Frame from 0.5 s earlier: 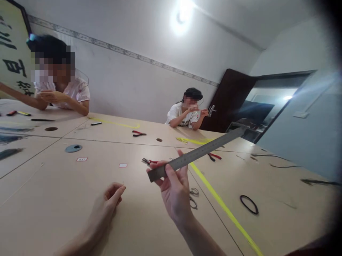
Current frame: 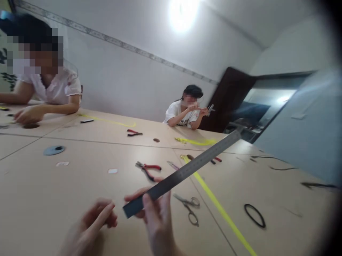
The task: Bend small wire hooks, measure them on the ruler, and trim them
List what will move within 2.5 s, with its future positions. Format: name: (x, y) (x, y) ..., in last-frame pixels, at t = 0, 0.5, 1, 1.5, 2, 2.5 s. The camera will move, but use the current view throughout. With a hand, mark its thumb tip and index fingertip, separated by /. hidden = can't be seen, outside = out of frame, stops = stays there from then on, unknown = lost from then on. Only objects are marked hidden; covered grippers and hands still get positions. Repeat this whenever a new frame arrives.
steel ruler: (184, 172) (197, 192) (152, 185) (140, 191) (137, 193) (138, 193)
right hand: (148, 189)/(154, 179) (143, 208)/(163, 188) (144, 200)/(153, 189) (143, 204)/(149, 193) stops

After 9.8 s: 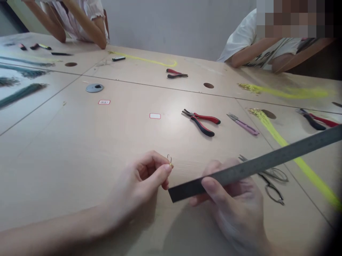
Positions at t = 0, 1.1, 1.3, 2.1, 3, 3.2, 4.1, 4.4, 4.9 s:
steel ruler: (265, 162) (255, 172) (252, 169) (246, 166) (247, 165) (247, 166) (244, 164) stops
left hand: (172, 165)/(171, 177) (173, 166)/(174, 179) (174, 167)/(175, 180) (173, 169)/(173, 182) (173, 167)/(173, 182) stops
right hand: (205, 180)/(216, 180) (215, 171)/(206, 171) (215, 170)/(208, 169) (213, 167)/(208, 169) (213, 165)/(209, 171) (213, 166)/(208, 170) (213, 165)/(212, 168) (214, 165)/(213, 168) (213, 166)/(209, 165)

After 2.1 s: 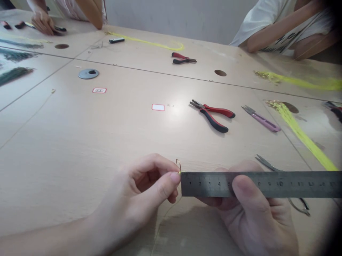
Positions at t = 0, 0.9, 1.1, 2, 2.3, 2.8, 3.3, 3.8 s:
right hand: (235, 176)/(231, 181) (236, 174)/(233, 184) (235, 174)/(230, 182) (236, 174)/(241, 183) (236, 174)/(242, 183) (236, 175)/(235, 178) (236, 175)/(229, 180) (237, 177)/(228, 183)

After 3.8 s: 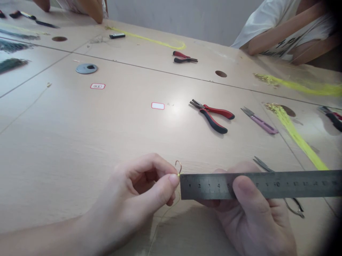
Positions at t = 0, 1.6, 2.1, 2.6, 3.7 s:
steel ruler: (299, 185) (236, 153) (207, 151) (178, 150) (204, 205)
small gold wire hook with yellow line: (179, 167) (165, 155) hidden hidden hidden
left hand: (177, 176)/(175, 197) (167, 157)/(158, 181) unknown
right hand: (238, 178)/(229, 184) (204, 160)/(189, 166) unknown

